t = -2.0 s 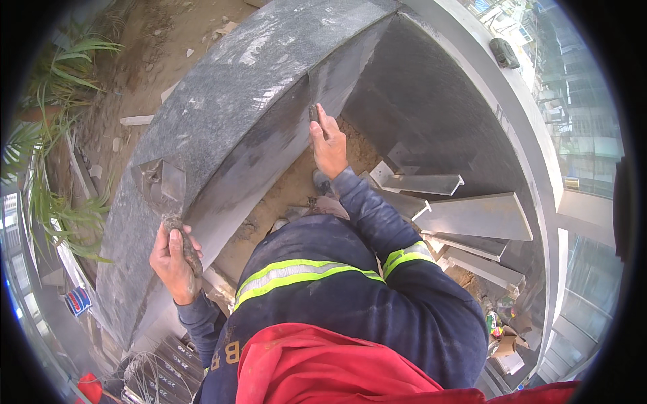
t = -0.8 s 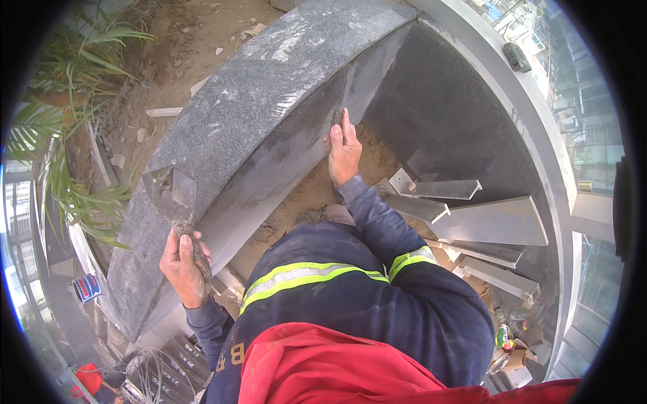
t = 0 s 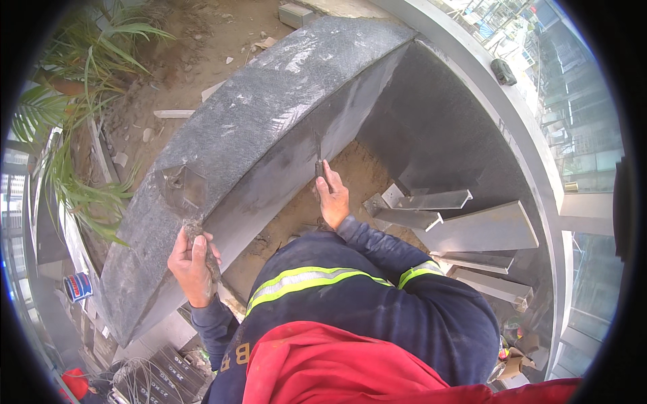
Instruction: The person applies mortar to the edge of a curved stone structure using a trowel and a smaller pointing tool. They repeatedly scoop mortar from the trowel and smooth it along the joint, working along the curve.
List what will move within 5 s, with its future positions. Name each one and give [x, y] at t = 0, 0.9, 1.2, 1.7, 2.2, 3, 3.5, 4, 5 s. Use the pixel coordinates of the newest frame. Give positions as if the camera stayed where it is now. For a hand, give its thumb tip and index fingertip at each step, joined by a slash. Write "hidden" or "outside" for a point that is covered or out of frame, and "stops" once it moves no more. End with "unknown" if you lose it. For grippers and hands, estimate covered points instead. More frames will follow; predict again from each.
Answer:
wide mortar-covered trowel: [192, 219] [192, 251] [228, 238] [323, 169] [253, 248] [183, 294] [184, 277] [176, 270] [168, 284]
narrow putty knife: [319, 165] [347, 150] [388, 147] [408, 140] [315, 196] [359, 119] [349, 111] [332, 133] [315, 158]
left hand: [199, 236]/[197, 224] [208, 267]/[198, 250] [245, 242]/[239, 231] [336, 201]/[307, 183] [262, 284]/[237, 258] [196, 306]/[187, 291] [192, 291]/[186, 279] [184, 284]/[180, 271] [176, 297]/[172, 284]
right hand: [318, 179]/[325, 161] [349, 172]/[353, 149] [399, 161]/[386, 144] [425, 154]/[418, 131] [357, 198]/[326, 185] [365, 135]/[359, 124] [352, 121]/[351, 113] [332, 146]/[337, 135] [316, 172]/[323, 157]

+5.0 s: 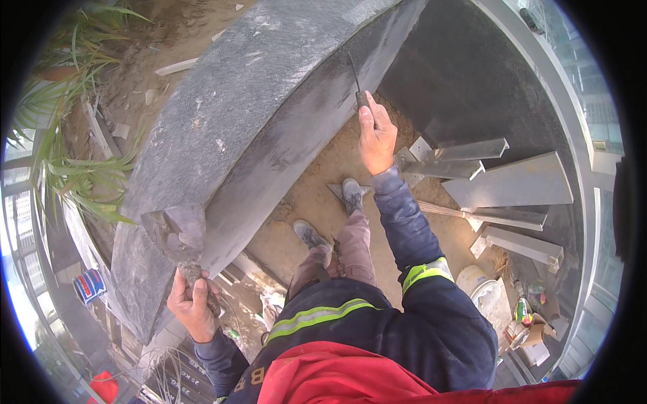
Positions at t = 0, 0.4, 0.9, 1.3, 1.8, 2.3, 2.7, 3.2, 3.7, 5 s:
wide mortar-covered trowel: [187, 261] [186, 275] [179, 282] [180, 290] [178, 295] [190, 290] [217, 237] [214, 241] [186, 272] [187, 289]
narrow putty knife: [360, 91] [356, 66] [354, 86] [323, 99] [336, 83] [317, 161] [293, 223] [292, 234] [338, 115] [296, 138]
left hand: [198, 277]/[191, 260] [196, 293]/[188, 274] [191, 299]/[182, 281] [191, 305]/[184, 289] [189, 310]/[183, 294] [201, 308]/[191, 288] [225, 274]/[207, 246] [222, 279]/[198, 252] [198, 296]/[180, 274] [196, 308]/[183, 290]
right hand: [364, 105]/[368, 90] [348, 82]/[358, 69] [346, 107]/[354, 93] [316, 116]/[330, 98] [321, 105]/[337, 90] [310, 182]/[322, 160] [319, 244]/[311, 218] [320, 249]/[306, 225] [351, 127]/[333, 135] [291, 158]/[297, 141]

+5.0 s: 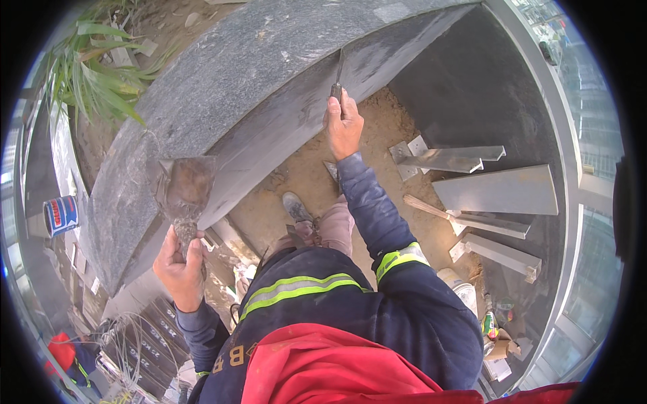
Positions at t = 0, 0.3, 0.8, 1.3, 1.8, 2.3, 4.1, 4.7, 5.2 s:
wide mortar-covered trowel: [185, 216] [185, 216] [191, 217] [302, 180] [347, 107] [310, 184] [424, 173] [372, 209] [355, 279]
narrow putty knife: [338, 85] [357, 80] [324, 102] [360, 143] [382, 154] [466, 71] [431, 46] [416, 39] [329, 96]
left hand: [191, 241]/[180, 217] [192, 240]/[181, 217] [199, 241]/[185, 218] [294, 212]/[296, 182] [348, 131]/[343, 115] [331, 215]/[301, 184] [441, 194]/[417, 170] [392, 228]/[362, 211] [367, 282]/[341, 266]
right hand: [331, 100]/[335, 90] [350, 96]/[352, 85] [325, 119]/[329, 105] [377, 161]/[349, 165] [409, 165]/[398, 141] [476, 77]/[472, 67] [448, 39]/[437, 64] [431, 49]/[430, 39] [330, 102]/[328, 88]

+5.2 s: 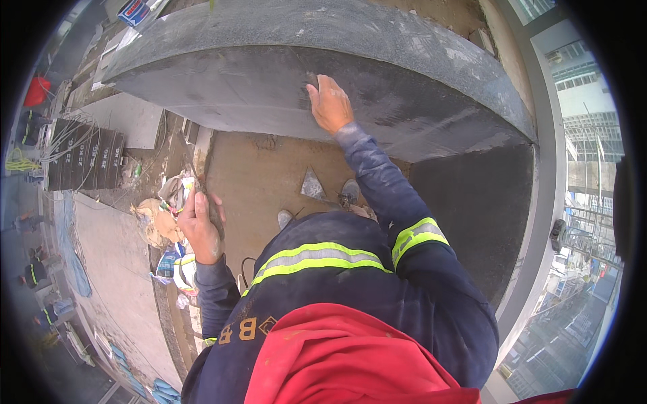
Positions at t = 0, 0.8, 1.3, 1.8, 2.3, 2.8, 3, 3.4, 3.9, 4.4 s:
wide mortar-covered trowel: [196, 187] [227, 156] [199, 187] [188, 192] [198, 175] [282, 162] [273, 162] [252, 164] [256, 182] [270, 177]
narrow putty knife: [315, 86] [394, 113] [365, 90] [331, 83] [299, 98] [298, 150] [305, 172] [415, 58] [357, 43] [394, 44]
left hand: [196, 192]/[201, 175] [228, 175]/[230, 159] [195, 196]/[201, 180] [185, 204]/[189, 187] [201, 197]/[202, 178] [272, 188]/[276, 166] [269, 179]/[273, 159] [247, 184]/[245, 165] [254, 200]/[250, 184] [268, 194]/[263, 178]
right hand: [311, 88]/[321, 81] [389, 120]/[394, 113] [353, 91]/[351, 89] [319, 88]/[319, 90] [299, 105]/[305, 102] [299, 165]/[296, 151] [310, 193]/[311, 170] [420, 55]/[431, 56] [365, 38]/[384, 34] [401, 41]/[416, 38]

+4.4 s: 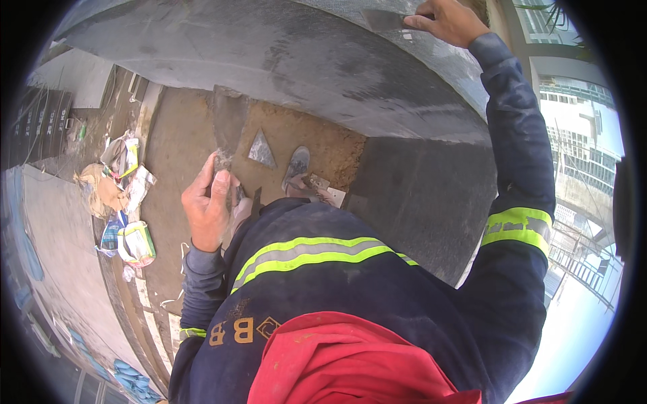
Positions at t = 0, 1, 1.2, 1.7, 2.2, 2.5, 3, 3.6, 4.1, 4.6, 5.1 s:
wide mortar-covered trowel: [223, 151] [249, 113] [225, 118] [210, 132] [210, 138] [224, 133] [292, 129] [247, 110] [228, 139] [257, 127] [309, 128]
narrow putty knife: [399, 21] [319, 152] [392, 104] [428, 45] [413, 38] [429, 41] [370, 83] [428, 106] [416, 50] [454, 56] [350, 88]
left hand: [220, 173]/[215, 151] [234, 133]/[257, 116] [217, 137]/[222, 115] [206, 157]/[205, 133] [209, 161]/[206, 141] [222, 157]/[216, 136] [272, 149]/[296, 131] [236, 135]/[236, 109] [224, 163]/[215, 143] [251, 149]/[243, 126] [292, 145]/[308, 131]
right hand: [410, 21]/[426, 23] [336, 162]/[326, 166] [390, 120]/[389, 117] [435, 49]/[446, 47] [417, 38]/[428, 39] [438, 42]/[448, 44] [392, 94]/[352, 104] [433, 116]/[437, 119] [421, 47]/[437, 58] [460, 56]/[476, 69] [371, 102]/[330, 112]

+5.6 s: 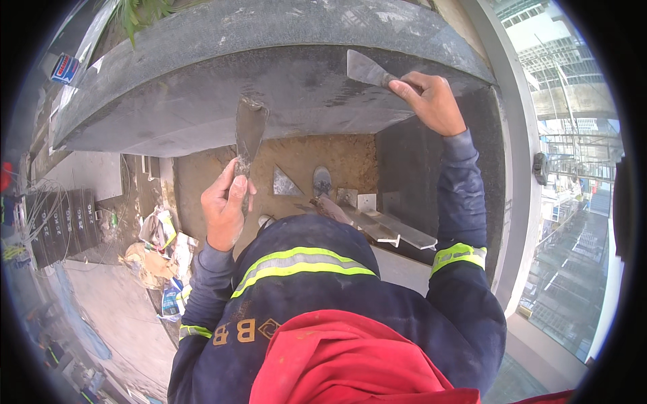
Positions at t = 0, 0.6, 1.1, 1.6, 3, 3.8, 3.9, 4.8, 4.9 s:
wide mortar-covered trowel: [246, 155] [244, 162] [275, 143] [313, 115] [264, 132] [284, 94] [260, 104] [197, 137] [197, 137]
narrow putty knife: [385, 79] [386, 43] [422, 25] [326, 78] [440, 39] [388, 99] [419, 99] [377, 76] [366, 76]
left hand: [241, 178]/[237, 156] [246, 179]/[239, 166] [280, 160]/[267, 148] [306, 129]/[318, 124] [265, 150]/[260, 135] [278, 106]/[289, 99] [256, 116]/[265, 108] [189, 147]/[202, 138] [189, 148]/[203, 136]
right hand: [392, 84]/[401, 87] [391, 42]/[406, 42] [425, 23]/[440, 27] [347, 82]/[322, 108] [438, 37]/[456, 44] [394, 116]/[386, 118] [412, 112]/[408, 110] [367, 86]/[380, 79] [356, 86]/[370, 78]

